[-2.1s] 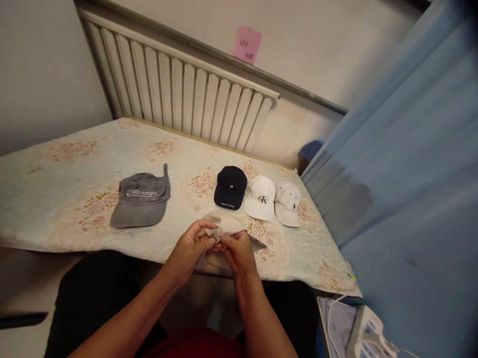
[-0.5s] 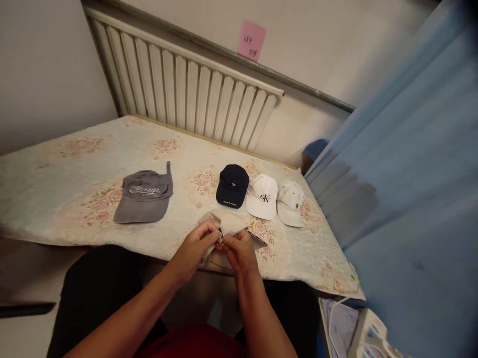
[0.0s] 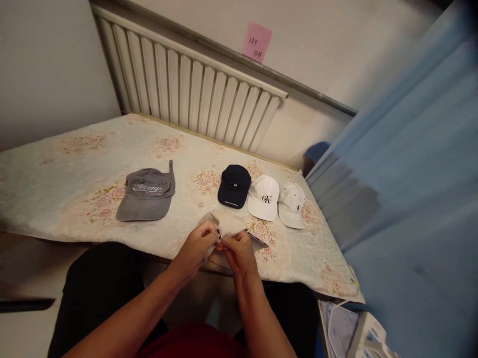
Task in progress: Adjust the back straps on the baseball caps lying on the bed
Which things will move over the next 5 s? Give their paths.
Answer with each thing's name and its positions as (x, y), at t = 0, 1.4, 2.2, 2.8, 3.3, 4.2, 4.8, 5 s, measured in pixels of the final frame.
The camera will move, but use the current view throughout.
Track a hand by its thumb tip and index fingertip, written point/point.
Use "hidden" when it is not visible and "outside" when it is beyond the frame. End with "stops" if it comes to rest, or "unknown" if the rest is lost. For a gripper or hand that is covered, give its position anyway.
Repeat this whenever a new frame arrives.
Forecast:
left hand: (220, 235)/(213, 240) (220, 236)/(215, 239) (221, 236)/(215, 239) (220, 235)/(215, 239) (221, 236)/(215, 239) (219, 238)/(216, 235) (218, 235)/(215, 233) (218, 235)/(214, 231)

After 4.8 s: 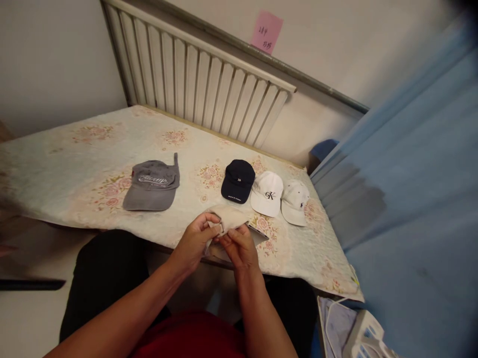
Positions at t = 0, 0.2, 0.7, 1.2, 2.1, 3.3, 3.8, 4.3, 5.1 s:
beige baseball cap: (228, 226) (228, 225) (232, 226) (234, 226) (230, 225) (237, 223) (242, 217) (247, 210) (242, 201)
left hand: (222, 227)/(219, 224) (222, 226)/(218, 222) (226, 225)/(219, 219) (228, 224)/(223, 219) (227, 227)/(223, 221) (216, 223)/(215, 213) (218, 227)/(219, 206) (227, 226)/(219, 204) (215, 192)/(232, 186)
right hand: (229, 229)/(230, 218) (229, 227)/(232, 216) (231, 227)/(234, 216) (234, 225)/(235, 214) (234, 219)/(232, 221) (256, 209)/(260, 207) (271, 210)/(277, 207) (278, 204)/(281, 198) (269, 214)/(271, 208)

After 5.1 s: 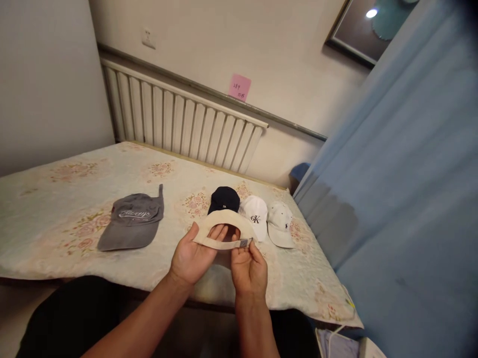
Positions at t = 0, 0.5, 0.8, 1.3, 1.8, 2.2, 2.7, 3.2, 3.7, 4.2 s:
left hand: (197, 222)/(215, 215) (198, 224)/(216, 219) (195, 224)/(213, 219) (196, 227)/(213, 222) (196, 227)/(213, 224) (196, 228)/(213, 224) (197, 228)/(213, 223) (196, 228)/(212, 221) (197, 229)/(214, 224) (201, 231)/(216, 228)
right hand: (251, 240)/(251, 233) (252, 240)/(251, 230) (252, 240)/(249, 229) (249, 238)/(244, 226) stops

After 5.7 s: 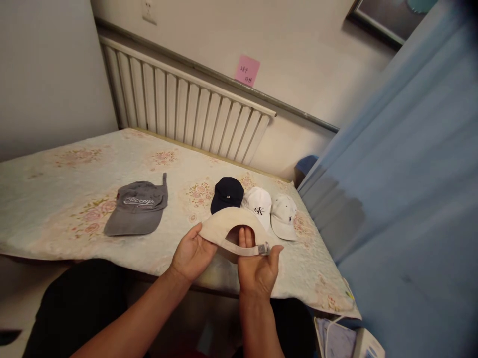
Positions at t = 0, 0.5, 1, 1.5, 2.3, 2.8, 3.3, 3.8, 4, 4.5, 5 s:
beige baseball cap: (232, 228) (243, 237) (244, 238) (234, 227) (230, 227) (227, 227) (227, 228) (227, 229) (227, 229) (235, 237) (243, 240)
left hand: (202, 223)/(217, 215) (220, 232)/(232, 224) (215, 229)/(229, 222) (203, 225)/(212, 215) (196, 224)/(204, 214) (195, 222)/(206, 213) (196, 224)/(208, 215) (193, 223)/(206, 214) (193, 223)/(207, 215) (207, 230)/(222, 221) (217, 232)/(229, 224)
right hand: (281, 242)/(266, 227) (233, 239)/(240, 228) (244, 240)/(242, 232) (229, 236)/(230, 225) (269, 242)/(256, 229) (254, 243)/(250, 232) (258, 241)/(252, 230) (258, 241)/(250, 231) (261, 242)/(252, 232) (224, 253)/(233, 230) (242, 246)/(241, 237)

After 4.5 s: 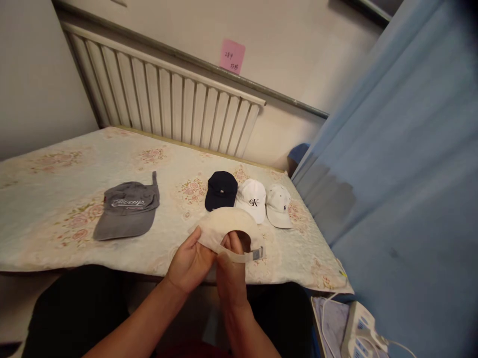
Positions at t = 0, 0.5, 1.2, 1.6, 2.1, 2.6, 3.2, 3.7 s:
beige baseball cap: (229, 231) (237, 233) (244, 241) (245, 238) (239, 235) (240, 228) (219, 219) (202, 229)
left hand: (200, 226)/(215, 216) (210, 228)/(222, 218) (224, 233)/(236, 225) (218, 266)/(226, 271) (193, 250)/(206, 257) (202, 236)/(212, 241) (190, 231)/(200, 228) (177, 220)/(194, 221)
right hand: (217, 248)/(226, 224) (236, 239)/(235, 230) (230, 241)/(241, 229) (249, 236)/(249, 228) (261, 231)/(268, 219) (261, 224)/(269, 213) (220, 220)/(237, 209) (225, 216)/(224, 212)

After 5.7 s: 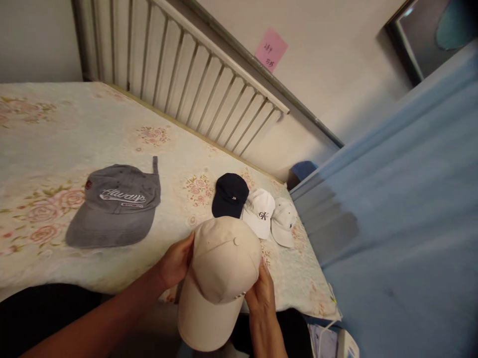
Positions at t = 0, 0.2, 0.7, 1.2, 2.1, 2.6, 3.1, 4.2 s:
beige baseball cap: (221, 275) (225, 280) (261, 282) (286, 259) (277, 253) stops
left hand: (200, 234)/(212, 233) (207, 239)/(215, 232) (262, 246)/(261, 237) (290, 233)/(286, 228) (275, 234)/(270, 229) unknown
right hand: (258, 256)/(252, 246) (263, 259)/(260, 246) (292, 268)/(287, 254) (308, 249)/(303, 240) (297, 245)/(292, 241) (300, 261)/(297, 258) (303, 278)/(301, 275) (246, 268)/(240, 262)

